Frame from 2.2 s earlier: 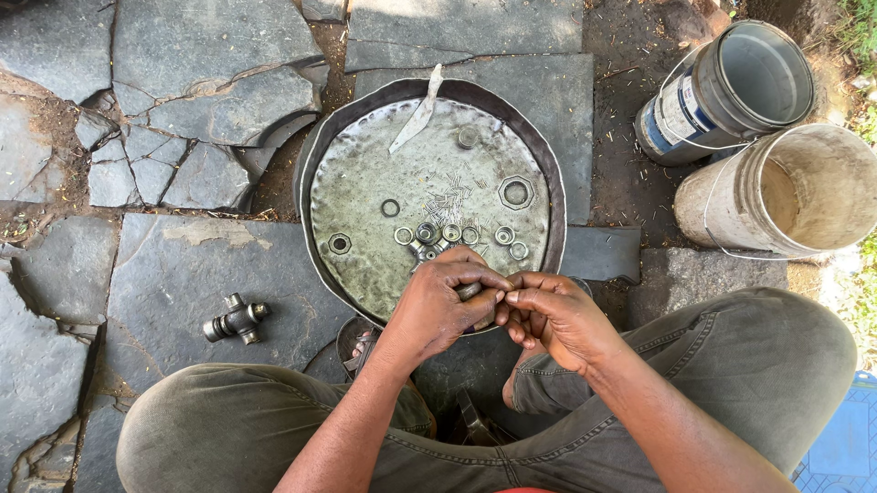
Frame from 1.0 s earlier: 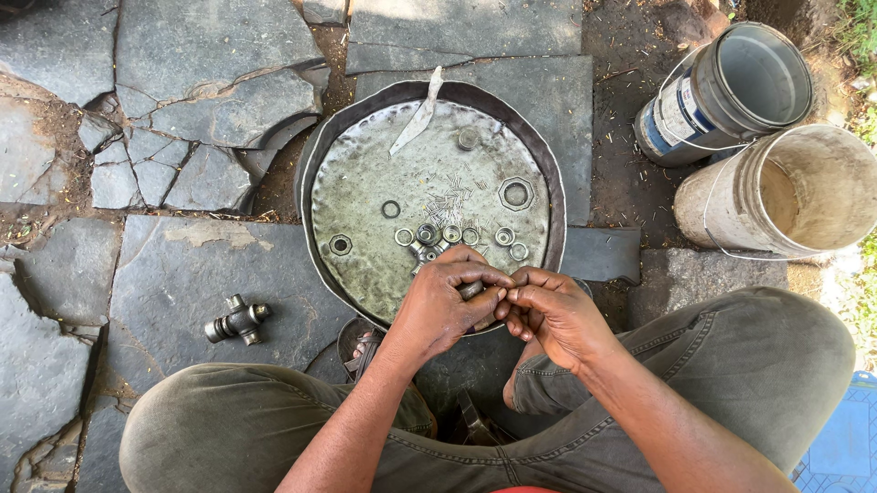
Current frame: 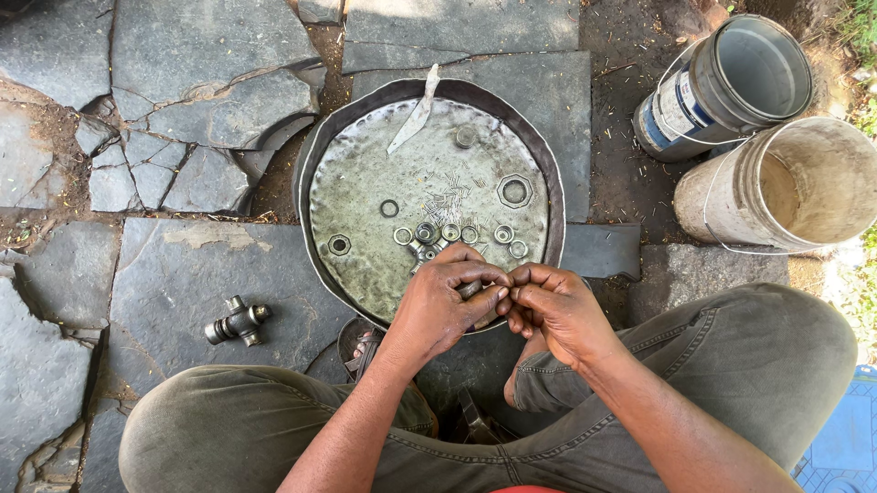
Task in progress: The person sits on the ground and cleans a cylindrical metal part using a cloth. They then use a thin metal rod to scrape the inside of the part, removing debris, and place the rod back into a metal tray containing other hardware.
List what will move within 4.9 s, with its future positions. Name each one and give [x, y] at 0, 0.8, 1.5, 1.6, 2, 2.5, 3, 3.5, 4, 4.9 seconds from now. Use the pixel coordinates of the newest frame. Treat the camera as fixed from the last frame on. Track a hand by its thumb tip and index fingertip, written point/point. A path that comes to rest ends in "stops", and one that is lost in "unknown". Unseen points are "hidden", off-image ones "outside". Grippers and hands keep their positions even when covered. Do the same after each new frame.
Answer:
cylindrical metal part: [470, 289] [464, 281] [471, 288] [474, 289] [480, 291] [480, 292] [467, 280] [475, 290] [479, 297] [444, 269]
left hand: [502, 294]/[505, 281] [496, 285]/[498, 273] [503, 291]/[504, 277] [503, 291]/[505, 278] [506, 294]/[510, 280] [506, 293]/[510, 280] [497, 282]/[501, 272] [505, 291]/[509, 278] [506, 298]/[515, 277] [450, 234]/[459, 225]
right hand: [518, 287]/[507, 288] [518, 282]/[501, 280] [518, 285]/[508, 286] [518, 286]/[507, 287] [519, 289]/[512, 289] [518, 286]/[509, 287] [513, 284]/[503, 278] [518, 286]/[509, 286] [520, 285]/[509, 285] [539, 254]/[535, 282]

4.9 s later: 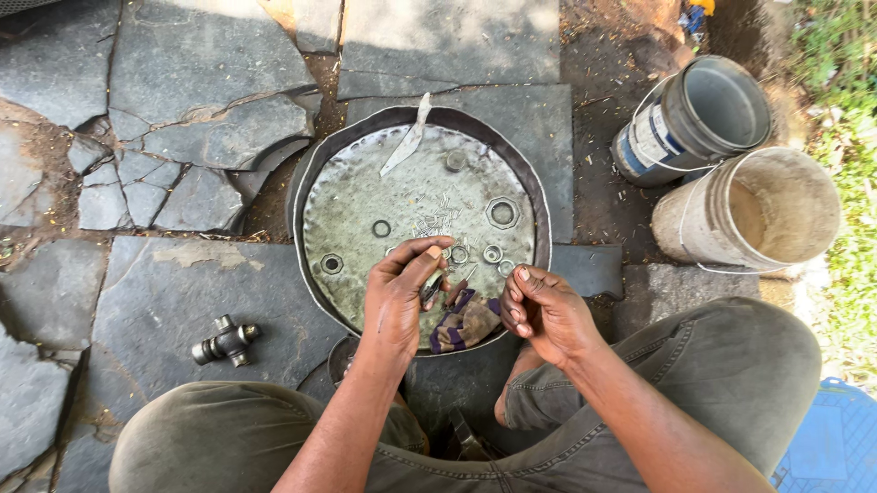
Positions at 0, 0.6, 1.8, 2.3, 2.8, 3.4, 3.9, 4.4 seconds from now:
cylindrical metal part: [432, 285] [463, 295] [471, 310] [467, 318] [390, 253] [385, 259] [390, 257] [401, 254]
purple and tan striped cloth: [467, 322] [467, 322] [467, 322] [467, 322] [467, 322] [447, 337] [410, 318] [373, 299]
left hand: [437, 252]/[446, 243] [500, 301]/[498, 289] [477, 278]/[484, 300] [474, 271]/[480, 304] [364, 235]/[379, 230] [358, 241]/[369, 232] [364, 240]/[378, 230] [377, 240]/[391, 230]
right hand: [523, 270]/[519, 297] [519, 275]/[523, 311] [509, 288]/[500, 274] [511, 287]/[503, 278] [510, 274]/[515, 258] [470, 334]/[458, 319] [403, 337]/[416, 321] [477, 310]/[472, 277]

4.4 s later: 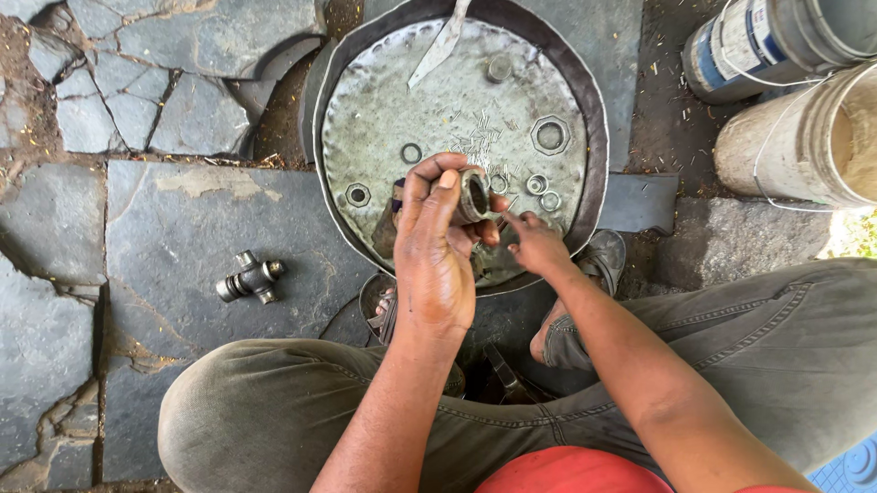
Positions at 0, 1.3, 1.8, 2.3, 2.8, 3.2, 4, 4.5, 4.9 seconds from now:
cylindrical metal part: [470, 196] [483, 202] [503, 212] [555, 240] [574, 256] [564, 257] [559, 269] stops
thin metal rod tool: hidden hidden hidden [693, 273] [632, 278] [633, 304] [607, 296] [613, 294] [623, 291]
left hand: [443, 178]/[457, 165] [461, 185]/[473, 170] [463, 171]/[518, 181] [529, 203]/[561, 215] [549, 222]/[582, 232] [533, 221]/[565, 237] [530, 218]/[571, 256] [528, 217]/[565, 253] [518, 223]/[561, 246]
right hand: [511, 248]/[507, 213] [502, 252]/[510, 232] [574, 148]/[580, 177] outside/[864, 348] [736, 363]/[675, 362] [626, 370]/[649, 354] [627, 414]/[624, 383] [639, 398]/[625, 370] [642, 396]/[628, 372]

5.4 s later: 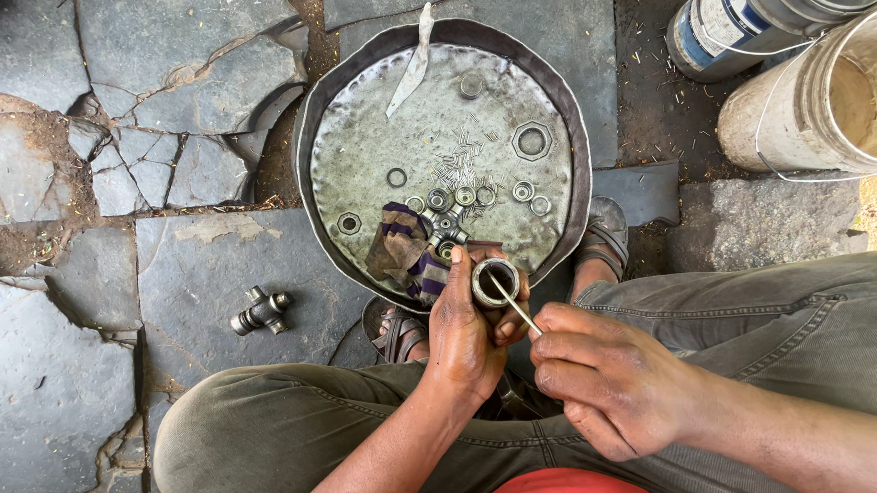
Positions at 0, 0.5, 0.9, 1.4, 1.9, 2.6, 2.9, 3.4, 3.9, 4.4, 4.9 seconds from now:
cylindrical metal part: [495, 283] [483, 283] [486, 280] [486, 278] [480, 274] [377, 237] [380, 233] [416, 250] [479, 274] [483, 282] [491, 295]
thin metal rod tool: [523, 315] [516, 308] [519, 311] [526, 306] [517, 275] [559, 247] [571, 240] [590, 228] [515, 303] [530, 286] [529, 295]
left hand: [453, 250]/[500, 264] [444, 250]/[491, 264] [443, 250]/[490, 258] [445, 246]/[488, 258] [444, 244]/[483, 254] [337, 207]/[378, 214] [338, 205]/[379, 208] [382, 216]/[422, 221] [453, 242]/[491, 251] [463, 241]/[497, 259] [470, 244]/[504, 271]
right hand: [570, 406]/[555, 390] [568, 369]/[563, 371] [574, 400]/[556, 382] [577, 394]/[562, 378] [527, 367]/[529, 347] [600, 317]/[588, 317] [615, 307]/[604, 309] [661, 300]/[656, 304] [570, 386]/[543, 372] [611, 337]/[592, 340] [604, 313]/[595, 324]

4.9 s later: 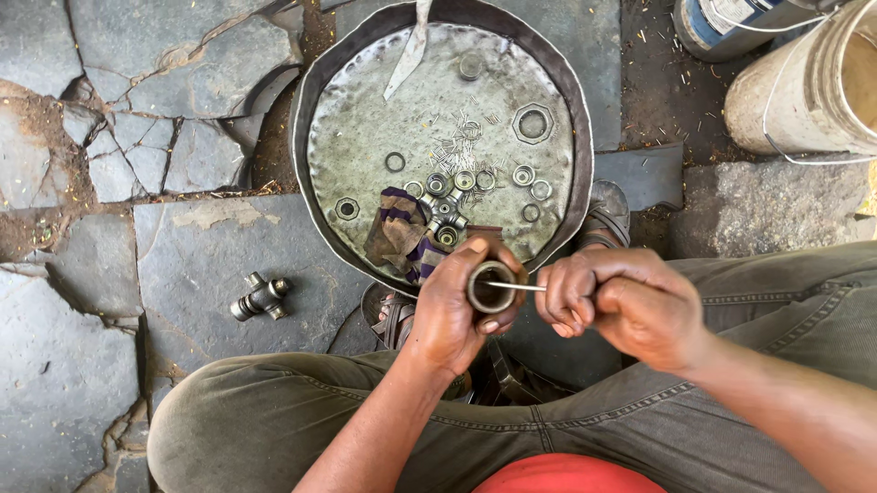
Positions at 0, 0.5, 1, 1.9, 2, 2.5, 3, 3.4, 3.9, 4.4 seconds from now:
cylindrical metal part: [491, 288] [468, 268] [467, 258] [460, 253] [461, 256] [462, 256] [466, 252] [465, 244] [470, 256] [466, 257]
thin metal rod tool: [528, 288] [512, 287] [516, 267] [503, 279] [501, 275] [499, 278] [495, 273] [495, 260] [513, 260] [503, 271]
left hand: [469, 235]/[503, 263] [443, 233]/[478, 246] [441, 237]/[469, 230] [436, 226]/[459, 228] [436, 226]/[460, 226] [436, 226]/[463, 229] [433, 230]/[464, 229] [433, 232]/[461, 222] [429, 219]/[478, 234] [424, 219]/[471, 236]
right hand: [605, 307]/[595, 319] [553, 334]/[537, 335] [550, 294]/[513, 276] [536, 303]/[502, 291] [530, 299]/[502, 286] [528, 302]/[504, 297] [516, 298]/[491, 288] [510, 289]/[491, 263] [552, 288]/[535, 253] [531, 303]/[508, 266]

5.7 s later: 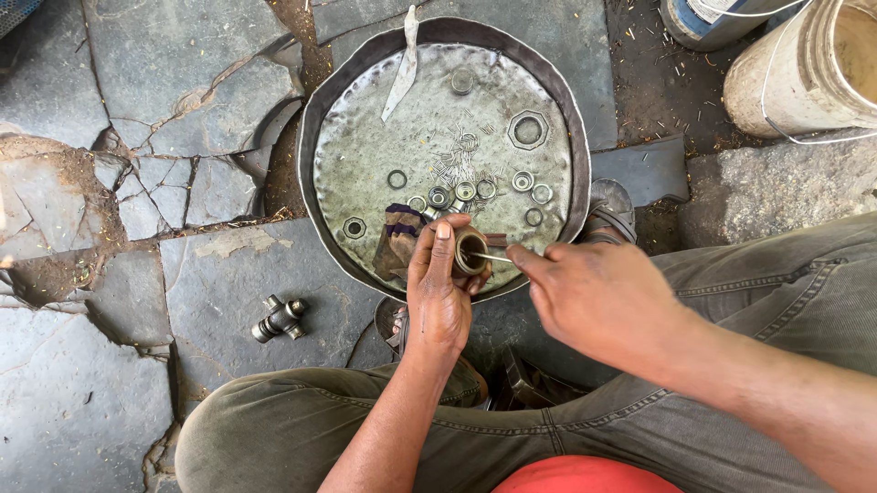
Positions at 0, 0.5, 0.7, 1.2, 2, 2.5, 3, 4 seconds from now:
right hand: [532, 284]/[517, 246] [539, 295]/[521, 257] [542, 300]/[515, 258] [512, 298]/[497, 281] [512, 284]/[508, 292] [527, 280]/[520, 251] [550, 296]/[518, 254] [522, 300]/[506, 275]

